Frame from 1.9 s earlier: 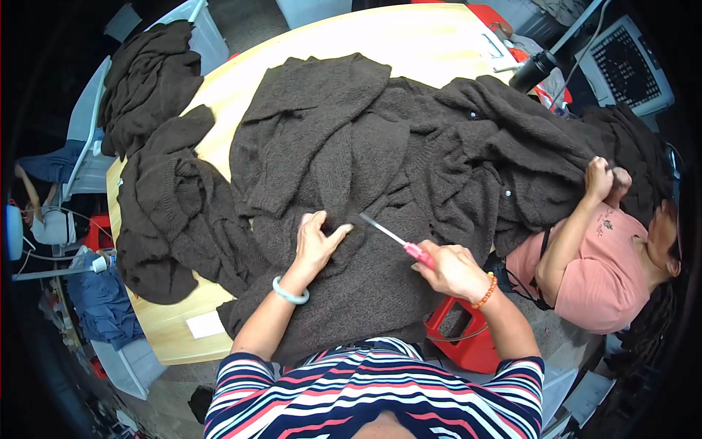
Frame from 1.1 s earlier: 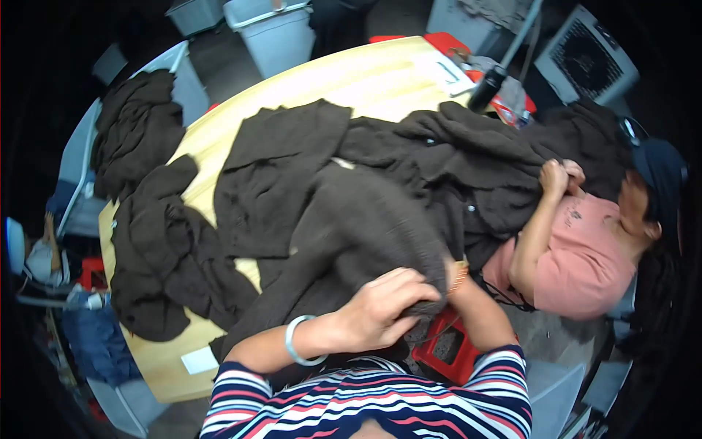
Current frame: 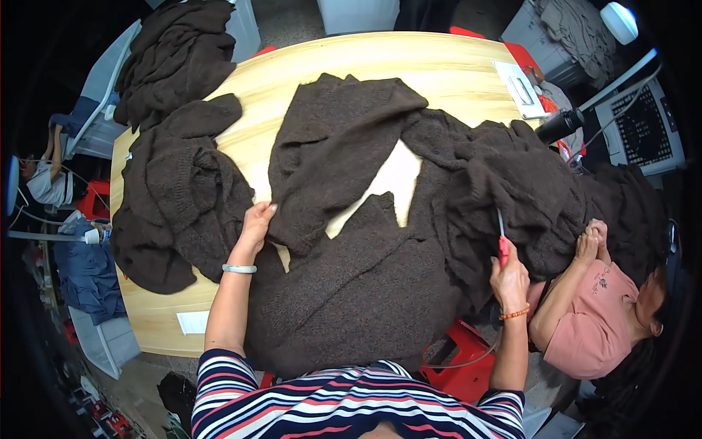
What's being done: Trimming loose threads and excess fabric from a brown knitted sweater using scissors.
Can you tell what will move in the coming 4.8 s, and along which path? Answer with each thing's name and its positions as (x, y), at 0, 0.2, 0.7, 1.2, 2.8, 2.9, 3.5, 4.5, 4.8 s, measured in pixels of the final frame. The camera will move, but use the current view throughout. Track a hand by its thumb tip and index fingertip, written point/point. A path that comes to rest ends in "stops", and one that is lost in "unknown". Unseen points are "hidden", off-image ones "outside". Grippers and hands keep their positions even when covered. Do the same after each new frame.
long lighter with red handle: (502, 239) (509, 262) (510, 283) (473, 259) (370, 246) (372, 243) (370, 252) (372, 260) (369, 253)
left hand: (280, 207)/(281, 202) (287, 221)/(274, 202) (305, 199)/(312, 185) (270, 227)/(265, 212) (340, 216)/(339, 216) (338, 218)/(338, 218) (336, 220)/(326, 216) (331, 215)/(330, 212) (331, 216)/(330, 212)
right hand: (495, 261)/(506, 239) (502, 279)/(515, 260) (502, 304)/(513, 284) (473, 284)/(478, 263) (387, 266)/(396, 260) (385, 265)/(394, 259) (386, 278)/(390, 265) (391, 279)/(398, 271) (385, 275)/(392, 267)

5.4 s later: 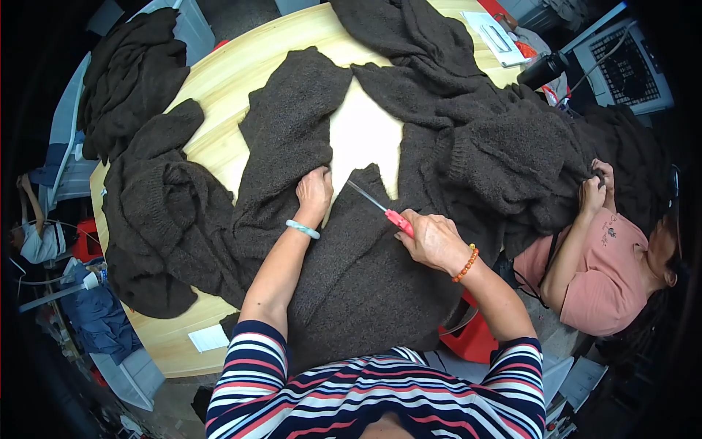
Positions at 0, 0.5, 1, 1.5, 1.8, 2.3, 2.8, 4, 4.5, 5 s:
long lighter with red handle: (386, 211) (380, 230) (388, 234) (359, 276) (369, 258) (374, 230) (365, 232) (365, 243) (399, 190) (387, 193)
brown knitted sweater: (346, 250) (344, 248) (341, 252) (342, 251) (344, 250) (348, 248) (347, 251) (334, 255) (316, 259) (333, 242)
left hand: (335, 173)/(321, 174) (318, 191)/(318, 188) (306, 234)/(301, 231) (298, 229)/(298, 224) (316, 212)/(318, 213) (328, 200)/(329, 196) (330, 207)/(330, 208) (318, 238)/(319, 234) (263, 194)/(259, 180) (294, 244)/(276, 226)
right hand: (402, 234)/(411, 226) (402, 251)/(410, 242) (407, 256)/(412, 244) (389, 289)/(393, 276) (393, 276)/(395, 260) (396, 244)/(405, 237) (388, 247)/(396, 238) (386, 264)/(387, 248) (401, 213)/(399, 199) (401, 217)/(405, 203)

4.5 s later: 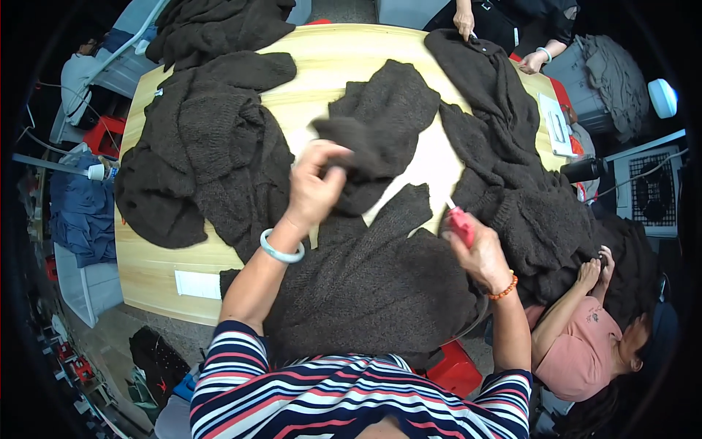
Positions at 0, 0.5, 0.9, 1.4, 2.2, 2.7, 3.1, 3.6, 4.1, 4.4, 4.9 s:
long lighter with red handle: (456, 215) (443, 214) (441, 219) (418, 227) (435, 234) (423, 318) (422, 304) (424, 299) (427, 291) (423, 282) (420, 317)
brown knitted sweater: (362, 247) (369, 240) (374, 240) (365, 241) (374, 244) (374, 247) (376, 248) (366, 247) (366, 247) (369, 248) (369, 252)
left hand: (340, 167)/(344, 154) (334, 227)/(323, 204) (331, 245)/(340, 237) (326, 222)/(304, 193) (336, 246)/(333, 235) (377, 272)/(379, 265) (370, 258)/(370, 239) (386, 263)/(385, 255) (368, 218)/(363, 197) (379, 234)/(376, 224) (366, 280)/(377, 269)
right hand: (452, 234)/(453, 223) (447, 238)/(453, 228) (446, 244)/(450, 232) (426, 251)/(433, 242) (441, 260)/(446, 248) (437, 338)/(443, 326) (437, 327)/(441, 313) (437, 323)/(447, 315) (437, 311)/(443, 303) (436, 305)/(443, 295) (436, 340)/(442, 327)

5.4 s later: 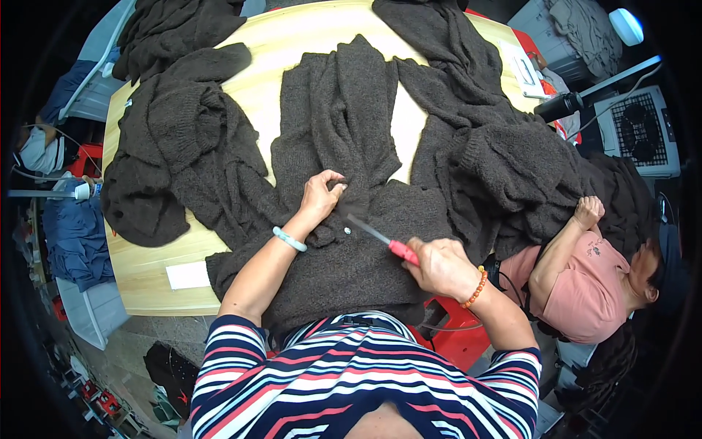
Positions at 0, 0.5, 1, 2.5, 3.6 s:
long lighter with red handle: (389, 243) (399, 253) (257, 261) (256, 391) (319, 384)
brown knitted sweater: (340, 214) (334, 216) (334, 216) (333, 221) (347, 201)
left hand: (343, 187)/(338, 179) (347, 225)/(346, 206) (322, 322)/(271, 269) (241, 395)/(246, 391) (329, 371)/(330, 372)
right hand: (411, 261)/(419, 253) (413, 277)/(419, 262) (263, 315)/(248, 301) (294, 271)/(267, 265) (294, 268)/(270, 263)

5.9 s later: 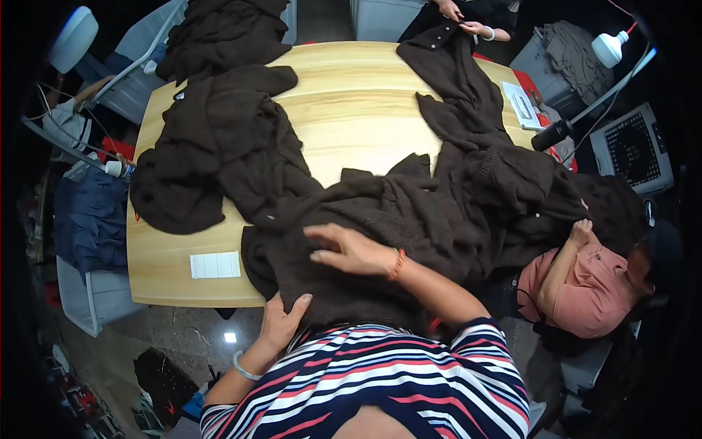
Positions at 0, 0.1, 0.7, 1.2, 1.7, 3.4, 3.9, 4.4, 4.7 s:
brown knitted sweater: (367, 241) (360, 243) (370, 245) (368, 235) (363, 234) (351, 246) (351, 245) (355, 245) (359, 245)
left hand: (311, 301)/(309, 289) (303, 298)/(288, 279) (221, 232)/(234, 242) (265, 191)/(251, 183) (266, 202)/(261, 195) (296, 278)/(298, 276) (303, 286)/(307, 286) (301, 290)/(298, 287) (308, 264)/(303, 266)
right hand: (318, 254)/(309, 225) (329, 306)/(317, 279) (447, 321)/(438, 310) (428, 203)/(429, 195) (449, 196)/(442, 186) (308, 286)/(308, 282) (309, 297)/(306, 292) (313, 289)/(314, 280) (312, 300)/(313, 290)

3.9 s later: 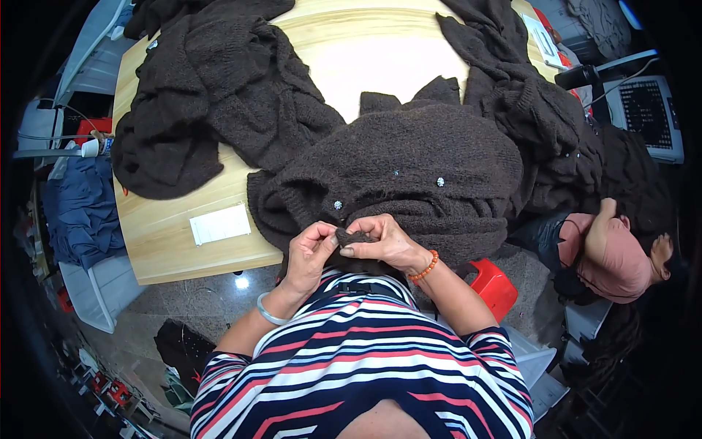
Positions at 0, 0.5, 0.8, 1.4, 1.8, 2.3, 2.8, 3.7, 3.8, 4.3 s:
brown knitted sweater: (393, 181) (396, 181) (398, 180) (403, 178) (417, 177) (430, 174) (427, 175) (397, 179) stops
left hand: (335, 235)/(340, 235) (332, 241)/(329, 238) (336, 206)/(329, 208) (335, 211)/(332, 211) (325, 223)/(327, 211) (317, 217)/(319, 211) (322, 233)/(321, 207) (333, 216)/(337, 211) stops
right hand: (347, 250)/(341, 244) (348, 239)/(347, 226) (348, 253)/(348, 240) (350, 246)/(348, 232) (350, 236)/(348, 213) (337, 229)/(340, 222) (339, 227)/(341, 207) (351, 227)/(350, 212) (346, 228)/(348, 219) (345, 228)/(347, 209)

